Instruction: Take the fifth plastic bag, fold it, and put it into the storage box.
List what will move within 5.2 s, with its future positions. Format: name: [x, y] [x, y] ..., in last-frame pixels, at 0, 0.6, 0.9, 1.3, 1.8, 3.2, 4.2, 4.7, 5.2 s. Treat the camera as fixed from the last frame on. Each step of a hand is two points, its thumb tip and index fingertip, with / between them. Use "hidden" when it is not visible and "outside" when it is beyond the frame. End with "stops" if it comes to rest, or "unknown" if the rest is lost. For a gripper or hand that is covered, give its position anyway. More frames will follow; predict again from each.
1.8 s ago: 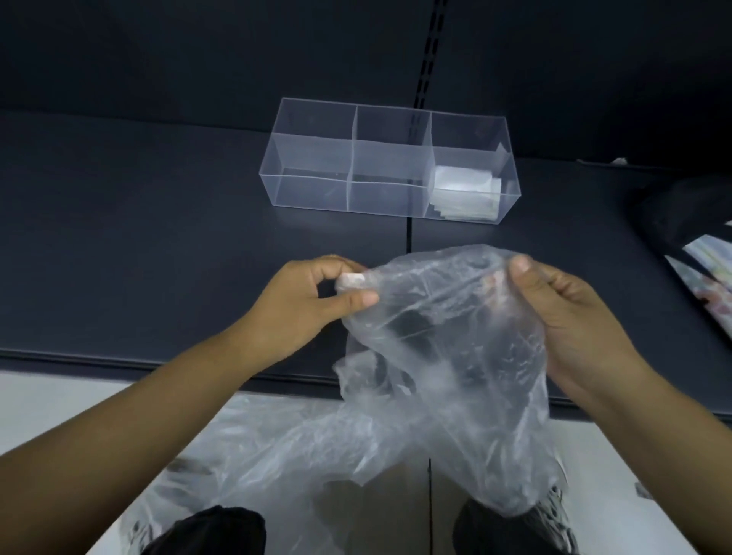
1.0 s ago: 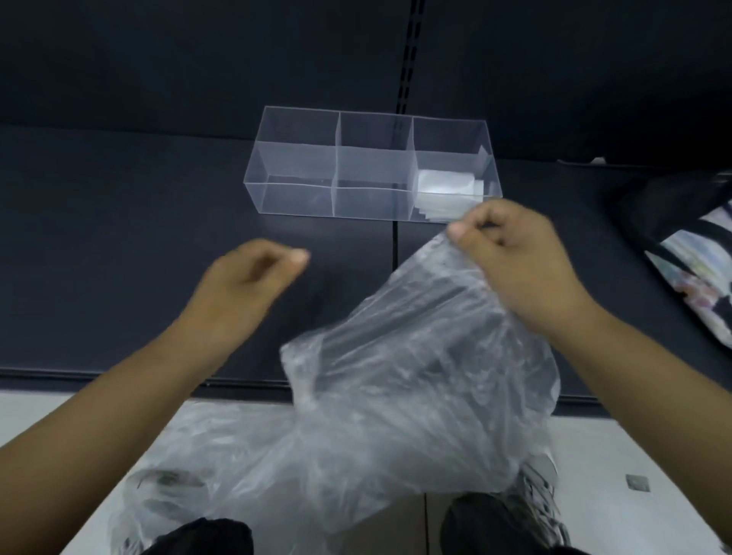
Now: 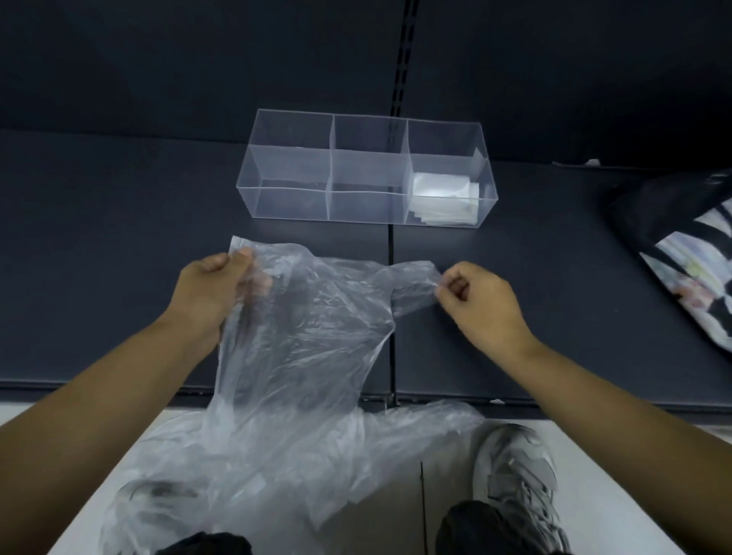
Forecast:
clear plastic bag: [307, 338] [335, 330] [338, 319] [328, 321] [340, 322] [366, 314] [360, 305] [336, 301] [336, 296]
left hand: [250, 247]/[260, 267] [259, 246]/[265, 258] [255, 248]/[258, 257] [230, 303]/[231, 316] [299, 395]/[310, 413] [288, 381]/[291, 397] [262, 360]/[263, 376] [474, 328]/[463, 304] [414, 304]/[420, 309]
right hand: [436, 289]/[441, 285] [475, 229]/[468, 251] [484, 236]/[498, 229] [429, 355]/[422, 335] [413, 367]/[427, 372] [559, 327]/[544, 330] [508, 327]/[506, 329] [427, 350]/[450, 331] [489, 327]/[494, 319]

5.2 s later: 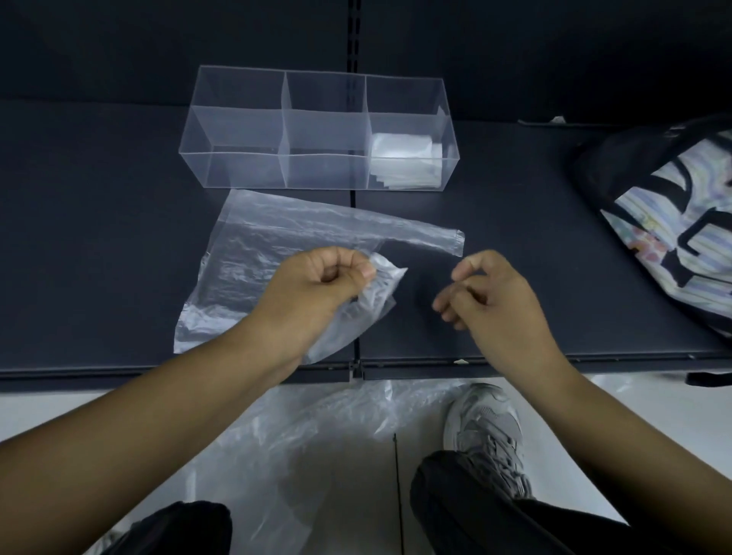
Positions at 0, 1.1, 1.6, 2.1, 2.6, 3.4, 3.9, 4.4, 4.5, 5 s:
clear plastic bag: [280, 261] [281, 267] [307, 265] [323, 280] [329, 283] [329, 283] [306, 286] [325, 260] stops
left hand: [370, 268]/[376, 272] [382, 278]/[386, 279] [279, 313]/[244, 264] [303, 357]/[278, 298] [280, 307]/[255, 254] [275, 376]/[289, 363] [188, 324]/[204, 319] [236, 225]/[232, 241] [233, 221]/[228, 236] [296, 290]/[281, 234]
right hand: [449, 288]/[452, 279] [415, 283]/[402, 283] [488, 292]/[484, 295] [489, 315]/[497, 329] [293, 314]/[291, 265] [314, 407]/[307, 353] [477, 337]/[471, 350] [454, 236]/[469, 253] [451, 236]/[468, 255] [435, 220]/[435, 193]

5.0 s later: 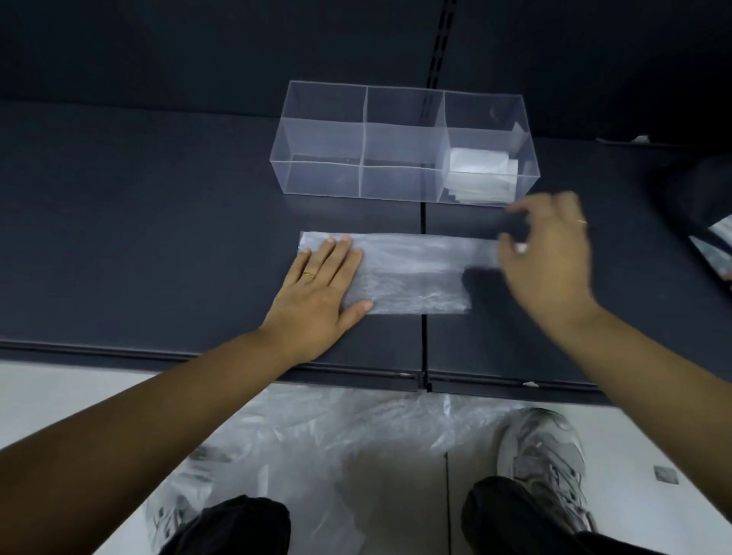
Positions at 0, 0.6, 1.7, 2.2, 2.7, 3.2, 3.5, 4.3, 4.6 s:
clear plastic bag: [395, 272] [398, 275] [401, 277] [399, 273] [410, 270] [410, 270] [415, 274] [438, 304] [402, 302]
left hand: [367, 297]/[354, 241] [369, 325]/[345, 244] [327, 298]/[336, 297] [357, 303]/[346, 260] [364, 330]/[347, 266] [365, 329]/[347, 269] [356, 322]/[349, 263] [448, 289]/[475, 291] [400, 279]/[424, 282]
right hand: [513, 237]/[514, 209] [456, 302]/[463, 264] [453, 282]/[449, 286] [444, 254]/[451, 270] [345, 311]/[352, 255] [507, 256]/[509, 238] [510, 271]/[518, 269] [540, 231]/[482, 280] [431, 337]/[427, 323]

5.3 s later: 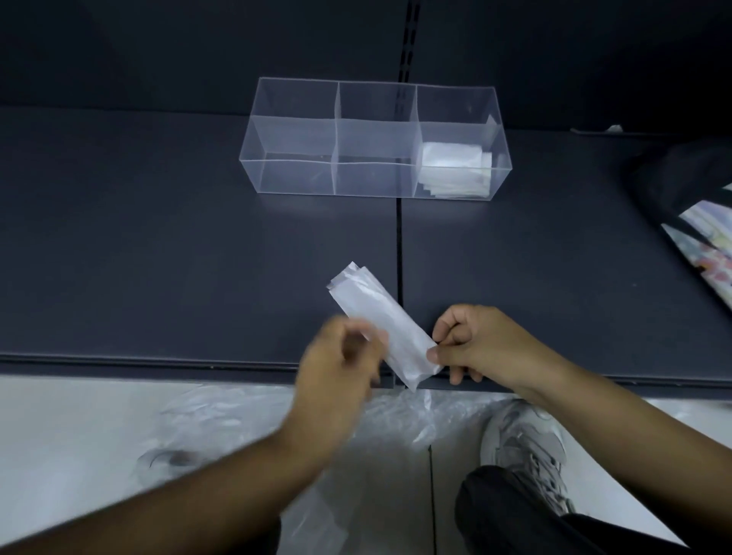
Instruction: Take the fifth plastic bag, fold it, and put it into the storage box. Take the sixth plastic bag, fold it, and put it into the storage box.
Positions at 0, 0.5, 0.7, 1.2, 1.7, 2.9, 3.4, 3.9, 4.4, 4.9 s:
clear plastic bag: [383, 323] [379, 327] [382, 330] [387, 337] [374, 319] [370, 308] [380, 312] [459, 152] [447, 165] [467, 155]
left hand: [376, 336]/[374, 336] [417, 385]/[422, 385] [410, 388]/[410, 392] [431, 425]/[412, 391] [387, 358]/[406, 327] [389, 330]/[349, 268] [388, 308]/[389, 291] [343, 291]/[341, 296] [331, 331]/[333, 298] [314, 351]/[305, 299]
right hand: [424, 355]/[435, 342] [426, 355]/[431, 346] [429, 358]/[437, 351] [434, 370]/[445, 358] [430, 359]/[421, 284] [376, 316]/[386, 320] [391, 308]/[390, 273] [472, 147]/[486, 146] [438, 155]/[455, 178] [415, 444]/[385, 389]

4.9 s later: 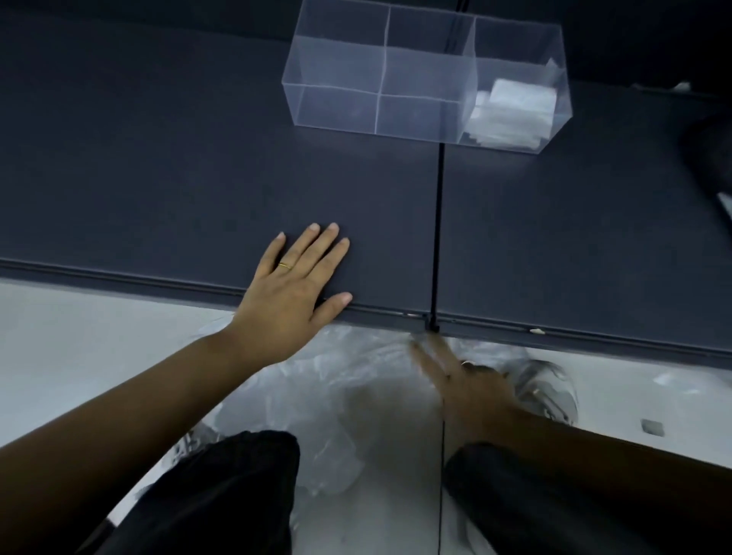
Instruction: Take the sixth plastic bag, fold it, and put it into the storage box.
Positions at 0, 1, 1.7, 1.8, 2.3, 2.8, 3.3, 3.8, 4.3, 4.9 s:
clear plastic bag: [417, 357] [416, 264] [395, 283] [397, 288] [442, 271] [454, 257] [373, 232] [366, 264] [363, 211] [386, 213]
left hand: [349, 288]/[340, 239] [305, 200]/[289, 186] [492, 369]/[505, 296] [493, 325]/[487, 308] [417, 189]/[434, 205] [349, 154]/[343, 131] [339, 109]/[342, 125] [305, 173]/[314, 179] [284, 158]/[305, 182] [303, 211]/[305, 217]
right hand: [434, 392]/[409, 337] [556, 180]/[548, 218] [524, 244]/[483, 248] [538, 240]/[490, 244] [558, 209]/[548, 218] [602, 150]/[583, 173] [550, 206]/[530, 195] [568, 215]/[541, 203] [519, 207]/[515, 187] [480, 218]/[493, 214]

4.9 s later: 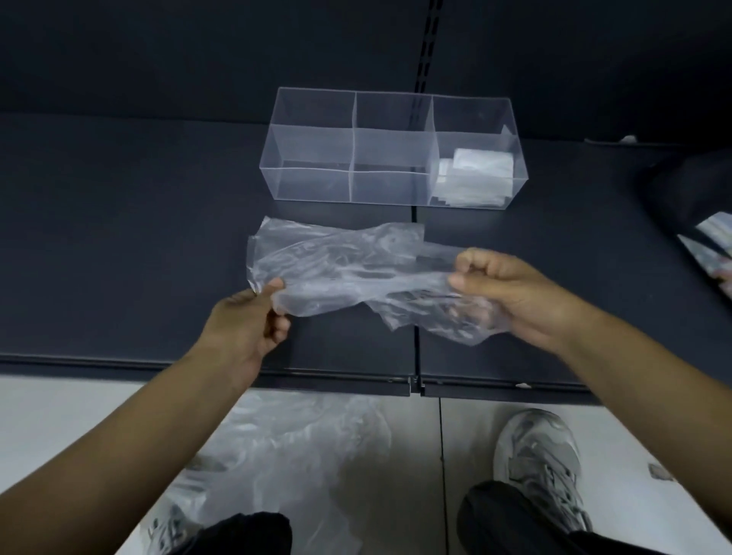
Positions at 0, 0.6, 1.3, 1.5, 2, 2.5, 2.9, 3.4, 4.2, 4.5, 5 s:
clear plastic bag: [366, 275] [391, 275] [393, 277] [395, 280] [396, 294] [411, 302] [409, 300] [400, 305] stops
left hand: [284, 282]/[286, 288] [331, 319]/[336, 338] [338, 317]/[341, 323] [349, 318]/[351, 327] [386, 358]/[403, 401] [332, 367]/[352, 393] [350, 328]/[350, 342] [308, 362]/[303, 371] [353, 292]/[332, 239] [363, 407]/[358, 332] [338, 397]/[347, 348]
right hand: [450, 284]/[462, 279] [562, 296]/[550, 298] [575, 241]/[565, 252] [553, 216]/[546, 235] [571, 265]/[566, 271] [589, 349]/[585, 369] [583, 347]/[589, 375] [567, 355]/[582, 373] [512, 260]/[541, 231] [420, 329]/[429, 278] [559, 329]/[582, 290]

